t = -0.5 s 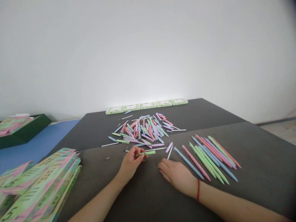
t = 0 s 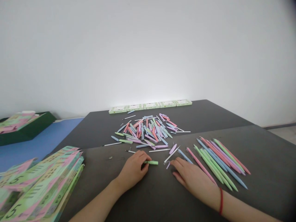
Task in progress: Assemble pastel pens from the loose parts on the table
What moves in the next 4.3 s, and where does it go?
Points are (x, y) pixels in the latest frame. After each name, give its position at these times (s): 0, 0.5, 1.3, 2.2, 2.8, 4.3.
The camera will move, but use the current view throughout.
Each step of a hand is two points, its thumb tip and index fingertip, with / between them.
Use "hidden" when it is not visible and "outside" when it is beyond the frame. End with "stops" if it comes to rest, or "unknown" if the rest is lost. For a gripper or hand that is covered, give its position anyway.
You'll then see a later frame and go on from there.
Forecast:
green pen barrel: (151, 163) (143, 151) (150, 156) (146, 157) stops
white ink refill: (160, 150) (160, 150) (155, 151) (153, 144) stops
left hand: (146, 164)/(151, 163) (143, 154)/(144, 154) (152, 160)/(156, 161) (150, 157)/(151, 159) (151, 157)/(151, 160) (148, 160)/(153, 160)
right hand: (176, 172)/(171, 169) (167, 163)/(167, 162) (162, 149)/(160, 151) (158, 120)/(155, 123) (155, 131)/(149, 129) (139, 135)/(138, 137)

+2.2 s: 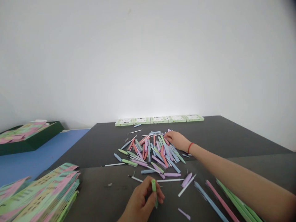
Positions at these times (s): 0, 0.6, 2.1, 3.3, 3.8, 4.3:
green pen barrel: (154, 190) (155, 190) (155, 191) (147, 178) (141, 176) (141, 182)
left hand: (159, 191)/(160, 194) (161, 193)/(161, 195) (156, 195)/(163, 196) (151, 182)/(156, 178) (141, 172)/(144, 170) (141, 175)/(145, 191)
right hand: (168, 138)/(164, 140) (164, 152)/(157, 149) (146, 156)/(144, 157) (167, 184)/(160, 184) (169, 188)/(164, 185) (158, 165)/(158, 165)

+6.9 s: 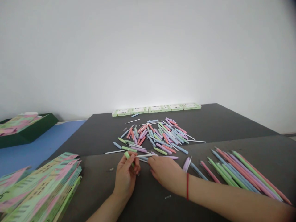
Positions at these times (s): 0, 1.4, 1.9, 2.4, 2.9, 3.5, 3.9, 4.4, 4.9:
green pen barrel: (129, 158) (134, 158) (136, 159) (136, 159) (124, 154) (130, 156) (146, 166) (142, 161) (142, 160)
white ink refill: hidden (153, 161) (154, 162) (154, 161) (143, 159) hidden hidden hidden outside
left hand: (136, 154)/(135, 156) (142, 157)/(142, 160) (144, 159)/(144, 163) (145, 159)/(145, 163) (133, 151)/(131, 151) (137, 155)/(138, 156) (151, 166)/(153, 172) (149, 163)/(148, 165) (150, 164)/(150, 166)
right hand: (154, 170)/(152, 170) (173, 166)/(171, 167) (171, 165)/(168, 166) (167, 162)/(165, 165) (157, 165)/(153, 163) (155, 162)/(154, 164) (152, 157)/(151, 160) (163, 159)/(161, 165) outside

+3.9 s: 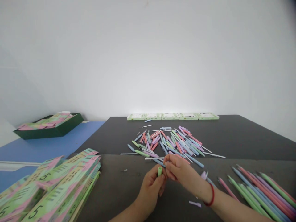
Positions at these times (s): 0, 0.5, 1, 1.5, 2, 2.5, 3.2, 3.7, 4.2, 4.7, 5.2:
green pen barrel: (160, 172) (156, 166) (156, 166) (158, 174) (161, 174) (156, 168) (159, 172) (159, 175) (159, 174) (164, 173) hidden
green pen tip section: hidden hidden (174, 160) (174, 160) (174, 160) (174, 160) (174, 160) (174, 160) (174, 160) (174, 160) (168, 155)
white ink refill: hidden hidden outside (178, 175) (180, 173) (160, 157) (163, 165) (165, 176) (163, 175) (168, 170) (159, 163)
left hand: (165, 173)/(166, 180) (162, 169)/(162, 172) (164, 170)/(163, 173) (165, 176)/(167, 171) (164, 175)/(166, 182) (162, 170)/(164, 174) (163, 175)/(166, 179) (163, 177)/(168, 181) (163, 177)/(167, 175) (164, 174)/(169, 178) (158, 168)/(162, 172)
right hand: (165, 164)/(164, 167) (177, 168)/(175, 174) outside (166, 171)/(179, 173) (172, 177)/(181, 174) (172, 155)/(170, 159) (169, 160)/(163, 165) (178, 188)/(173, 188) (175, 182)/(169, 182) (181, 154)/(181, 161) (172, 158)/(173, 161)

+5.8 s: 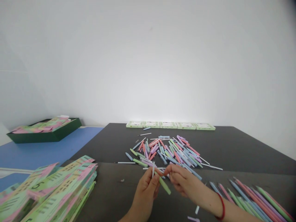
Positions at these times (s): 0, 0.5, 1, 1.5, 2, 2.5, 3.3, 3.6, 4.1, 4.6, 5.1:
green pen tip section: (165, 186) (165, 186) (166, 189) (167, 190) (166, 190) (166, 190) (165, 186) (166, 184) (180, 154) (187, 149) (180, 153)
white ink refill: (153, 170) (154, 170) (155, 172) (156, 170) (156, 170) (156, 170) (155, 169) (157, 170) (157, 170) (161, 174) (163, 175)
left hand: (159, 173)/(161, 178) (159, 174)/(161, 179) (160, 175)/(163, 181) (161, 176)/(164, 183) (160, 176)/(164, 182) (161, 176)/(164, 182) (161, 177)/(164, 182) (162, 178)/(166, 182) (159, 176)/(165, 184) (162, 180)/(170, 189) (163, 182)/(171, 191)
right hand: (168, 173)/(166, 177) (171, 156)/(167, 158) (156, 150)/(152, 150) (156, 152)/(152, 153) (158, 152)/(154, 152) (156, 153)/(153, 153) (165, 195)/(164, 197) (164, 189)/(163, 194) (181, 150)/(178, 155) (186, 147)/(189, 150) (176, 155)/(171, 156)

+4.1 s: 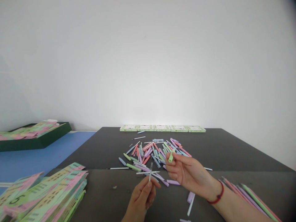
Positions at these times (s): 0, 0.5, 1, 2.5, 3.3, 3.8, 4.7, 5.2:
green pen tip section: (172, 157) (178, 152) (172, 156) (166, 187) (162, 198) (161, 198) (161, 192) (163, 194)
white ink refill: (150, 175) (154, 178) (156, 179) hidden hidden hidden hidden hidden
left hand: (152, 180)/(158, 188) (155, 184)/(162, 193) (156, 186)/(164, 195) (160, 192)/(164, 187) (151, 208)/(159, 186) (149, 203)/(158, 188) (152, 197)/(157, 189) (150, 206)/(159, 180)
right hand: (172, 154)/(170, 158) (177, 150)/(180, 153) (168, 158)/(163, 160) (160, 194)/(157, 189) (165, 199)/(166, 201) (166, 199)/(165, 201) (165, 193)/(164, 193) (163, 195)/(162, 198)

